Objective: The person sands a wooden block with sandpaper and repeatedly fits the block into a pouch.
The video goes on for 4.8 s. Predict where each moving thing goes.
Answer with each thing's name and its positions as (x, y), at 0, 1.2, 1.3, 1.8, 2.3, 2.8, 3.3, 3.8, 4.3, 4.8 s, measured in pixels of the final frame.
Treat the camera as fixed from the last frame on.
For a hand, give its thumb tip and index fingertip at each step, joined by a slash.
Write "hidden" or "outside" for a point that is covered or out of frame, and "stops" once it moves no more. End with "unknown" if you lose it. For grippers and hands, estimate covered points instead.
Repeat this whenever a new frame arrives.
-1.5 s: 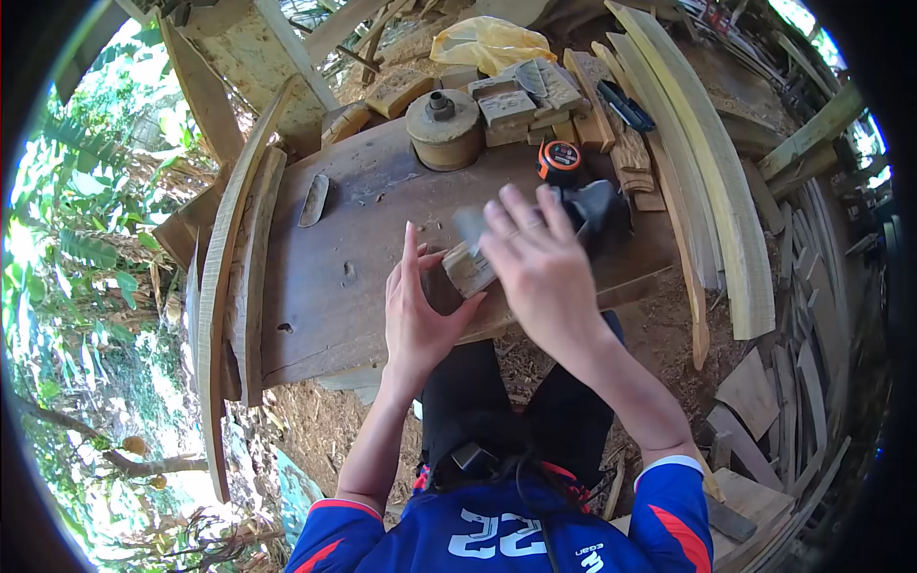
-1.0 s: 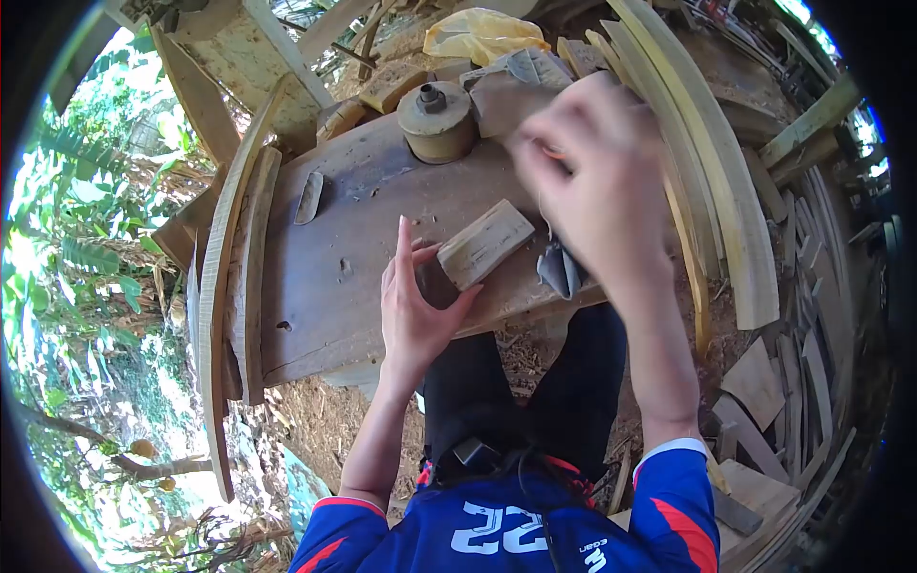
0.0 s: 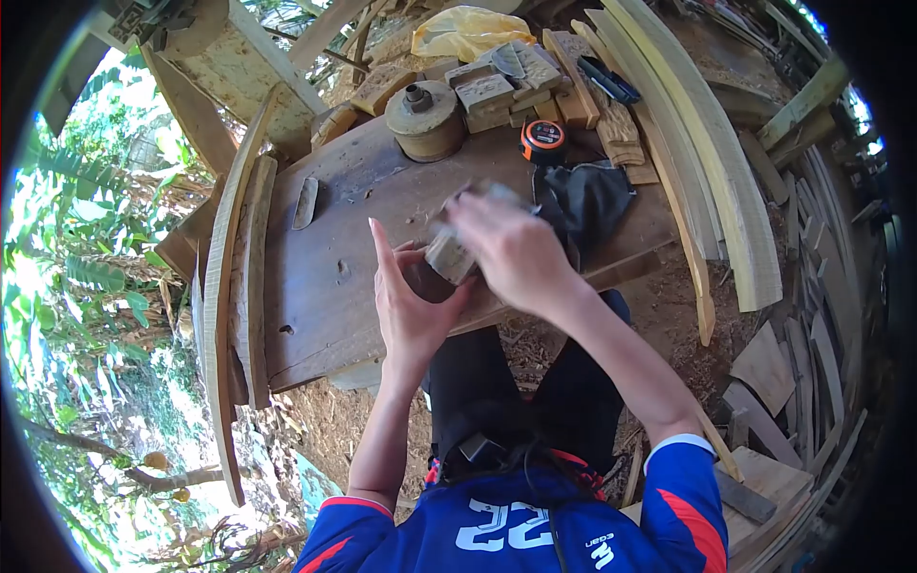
small rectangular wooden block: (453, 256) (477, 220) (453, 249) (434, 246) (471, 210) (439, 247) (461, 238) (446, 263) (500, 244) (524, 251)
maroon sandpaper sheet: (480, 201) (465, 246) (483, 202) (453, 203) (425, 232) (468, 199) (498, 178) (530, 187) (521, 208) (534, 199)
left hand: (459, 283)/(367, 222) (456, 278)/(357, 226) (458, 284)/(363, 230) (441, 274)/(414, 245) (438, 278)/(423, 253) (446, 270)/(426, 239) (457, 272)/(443, 247) (447, 255)/(417, 229) (515, 259)/(494, 221) (519, 274)/(511, 234)
right hand: (473, 242)/(458, 220) (446, 283)/(432, 258) (473, 232)/(464, 207) (444, 235)/(437, 215) (406, 266)/(400, 246) (452, 233)/(449, 222) (477, 217)/(471, 197) (547, 197)/(535, 185) (533, 252)/(523, 209) (542, 225)/(532, 198)

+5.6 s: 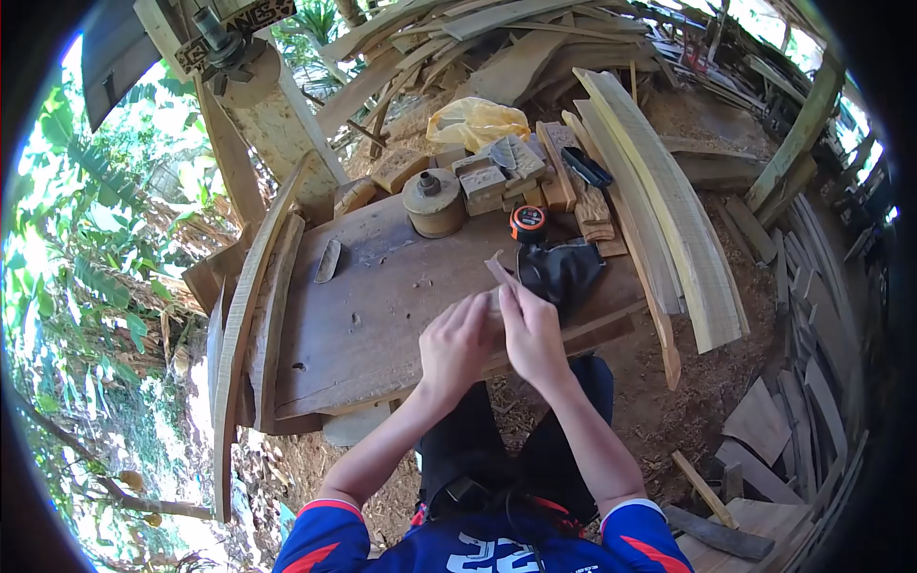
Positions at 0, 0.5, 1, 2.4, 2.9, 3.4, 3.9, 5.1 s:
small rectangular wooden block: (493, 309) (472, 296) (478, 309) (472, 319) (456, 319) (445, 306) (443, 298) (457, 308)
maroon sandpaper sheet: (500, 271) (487, 271) (492, 272) (474, 256) (459, 258) (454, 259) (454, 256) (464, 244)
left hand: (491, 321)/(486, 291) (475, 318)/(468, 286) (485, 323)/(470, 290) (486, 314)/(484, 286) (478, 308)/(468, 282) (459, 299)/(454, 298) (462, 295)/(457, 286) (472, 302)/(468, 285)
right hand: (502, 291)/(499, 267) (490, 299)/(486, 270) (497, 294)/(491, 269) (476, 282)/(470, 260) (462, 285)/(460, 258) (460, 293)/(461, 257) (462, 290)/(466, 250) (466, 277)/(468, 247)

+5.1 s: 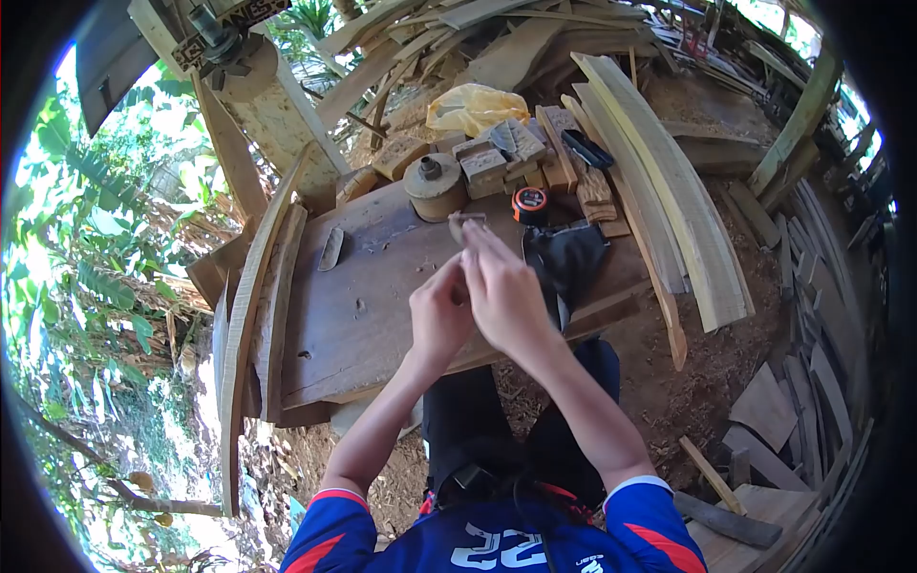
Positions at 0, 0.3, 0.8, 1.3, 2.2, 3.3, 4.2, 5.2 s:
small rectangular wooden block: (460, 289) (466, 294) (459, 283) (499, 316) (429, 270) (447, 306) (407, 284) (453, 324)
maroon sandpaper sheet: (466, 226) (470, 226) (467, 243) (610, 224) (605, 244) stops
dark fabric pouch: (566, 259) (566, 259) (566, 259) (566, 259) (546, 243) (471, 285) (425, 293) (471, 312)
left hand: (475, 283)/(471, 266) (479, 289)/(473, 259) (473, 296)/(461, 256) (492, 334)/(500, 287) (419, 302)/(389, 264) (450, 336)/(416, 276) (403, 286)/(424, 265) (441, 309)/(475, 324)
right hand: (468, 257)/(469, 227) (474, 252)/(470, 231) (476, 276)/(473, 248) (608, 223)/(650, 194) (542, 273)/(543, 260) (464, 250)/(448, 262) (431, 297)/(429, 245) (489, 256)/(471, 254)

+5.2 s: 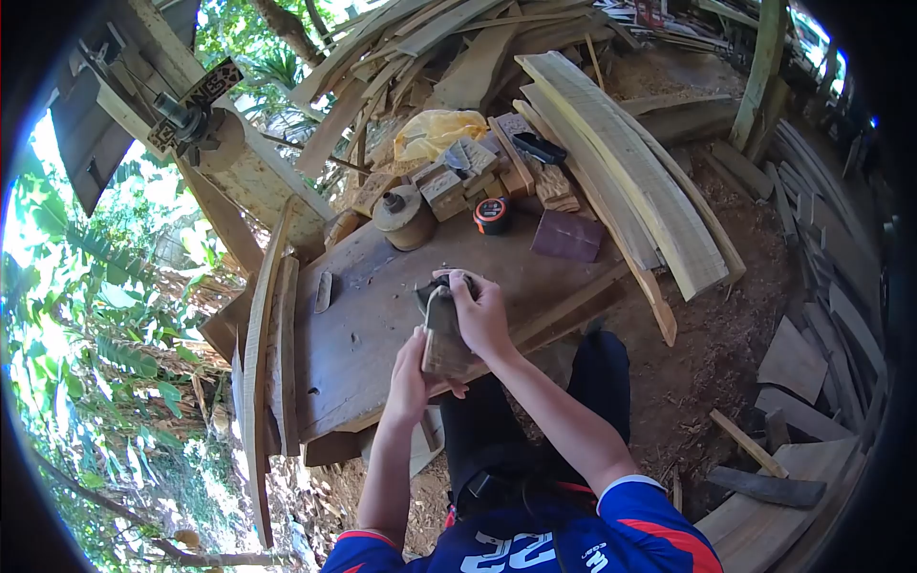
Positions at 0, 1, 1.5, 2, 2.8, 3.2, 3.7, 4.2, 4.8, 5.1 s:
small rectangular wooden block: (430, 341) (413, 323) (412, 335) (386, 358) (399, 341) (398, 313) (408, 332) (398, 322) (433, 341) (430, 352)
dark fabric pouch: (446, 327) (424, 326) (433, 323) (417, 381) (440, 375) (426, 354) (425, 359) (427, 375) (458, 339) (466, 340)
left hand: (415, 329)/(452, 337) (420, 337)/(441, 340) (383, 331)/(413, 321) (358, 332)/(376, 308) (407, 341)/(388, 303) (375, 304)/(371, 285) (405, 333)/(431, 317) (396, 326)/(419, 304) (415, 335)/(448, 337) (451, 360)/(452, 362)
right hand: (452, 272)/(438, 273) (428, 292)/(416, 279) (438, 295)/(424, 304) (402, 353)/(378, 323) (407, 325)/(389, 300) (422, 329)/(413, 305) (411, 297)/(396, 264) (414, 320)/(401, 290) (456, 268)/(443, 303) (444, 288)/(431, 312)

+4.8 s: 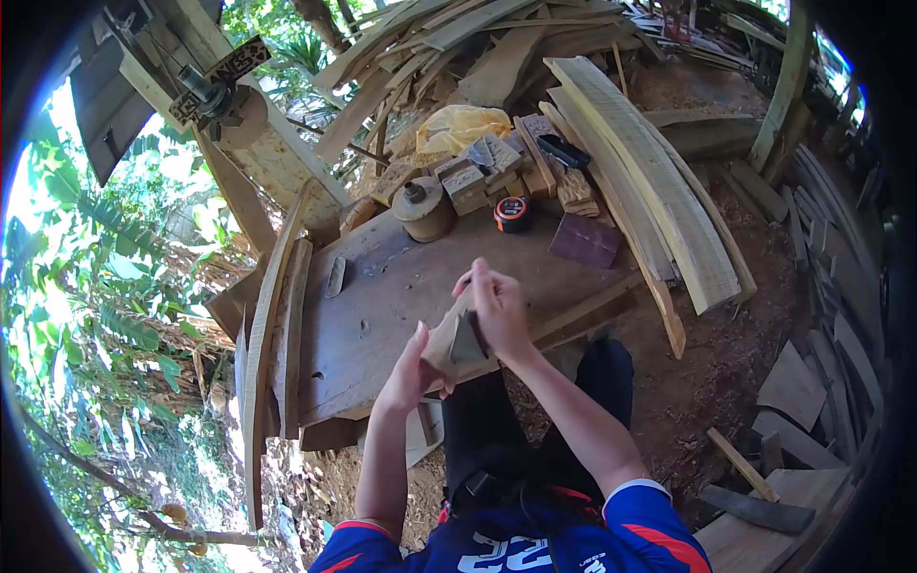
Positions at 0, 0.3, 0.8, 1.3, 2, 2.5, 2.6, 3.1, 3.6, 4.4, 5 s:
small rectangular wooden block: (446, 334) (442, 344) (442, 333) (469, 350) (471, 327) (460, 323) (458, 323) (450, 319) (452, 293) (432, 298) (432, 296)
maroon sandpaper sheet: (586, 241) (586, 241) (586, 241) (586, 241) (586, 241) (586, 241) (586, 241) (568, 239) (571, 240) (438, 270) (443, 266)
dark fabric pouch: (470, 334) (478, 336) (478, 327) (514, 336) (502, 326) (519, 203) (506, 219) stops
left hand: (428, 326)/(461, 331) (462, 354)/(463, 357) (415, 317)/(461, 311) (481, 354)/(480, 362) (480, 341)/(468, 347) (454, 328)/(456, 347) (449, 325)/(452, 338) (458, 340)/(420, 313) (459, 312)/(424, 291) (453, 322)/(406, 240) (449, 319)/(392, 238)
right hand: (475, 263)/(458, 296) (461, 281)/(445, 305) (488, 274)/(443, 279) (485, 291)/(471, 323) (497, 284)/(492, 265) (547, 177)/(563, 150) (540, 220)/(548, 189) (556, 247)/(568, 210) (557, 247)/(569, 213) (441, 267)/(431, 230) (452, 322)/(426, 275)

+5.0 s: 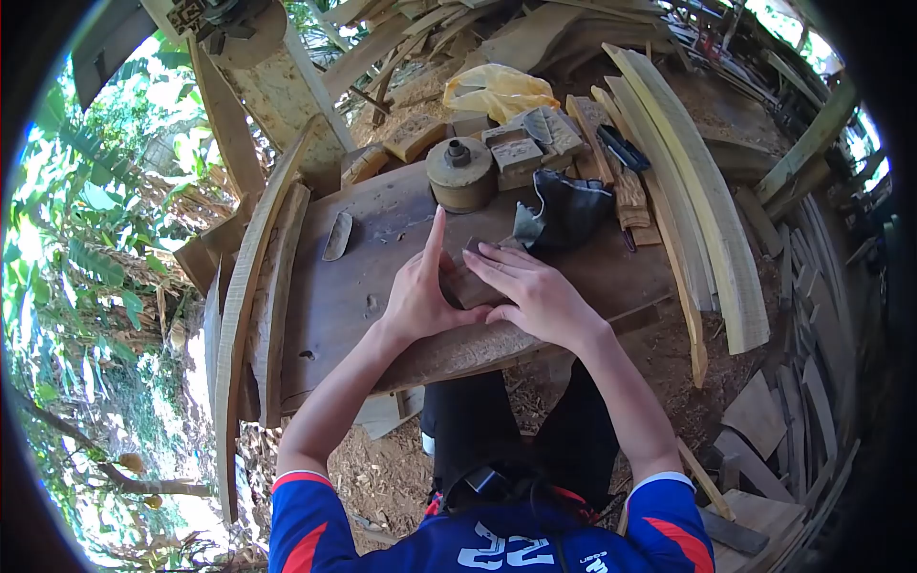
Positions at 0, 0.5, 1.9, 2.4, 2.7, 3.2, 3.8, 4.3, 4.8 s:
small rectangular wooden block: (470, 285) (500, 261) (498, 259) (471, 275) (462, 278) (477, 271) (472, 273) (483, 277) hidden
maroon sandpaper sheet: (483, 249) (469, 256) (471, 260) (509, 228) (507, 229) (505, 229) (494, 241) (511, 253) (550, 212)
left hand: (482, 312)/(431, 206) (476, 312)/(424, 206) (476, 303)/(427, 204) (481, 304)/(429, 206) (477, 305)/(429, 206) (478, 300)/(428, 210) (484, 305)/(430, 210) (489, 305)/(423, 206) (559, 266)/(553, 221)
right hand: (490, 319)/(470, 261) (485, 295)/(474, 265) (461, 308)/(459, 283) (484, 275)/(484, 253) (480, 267)/(478, 245) (496, 253)/(495, 231) (488, 263)/(485, 239) (522, 271)/(513, 250) (544, 258)/(544, 220)

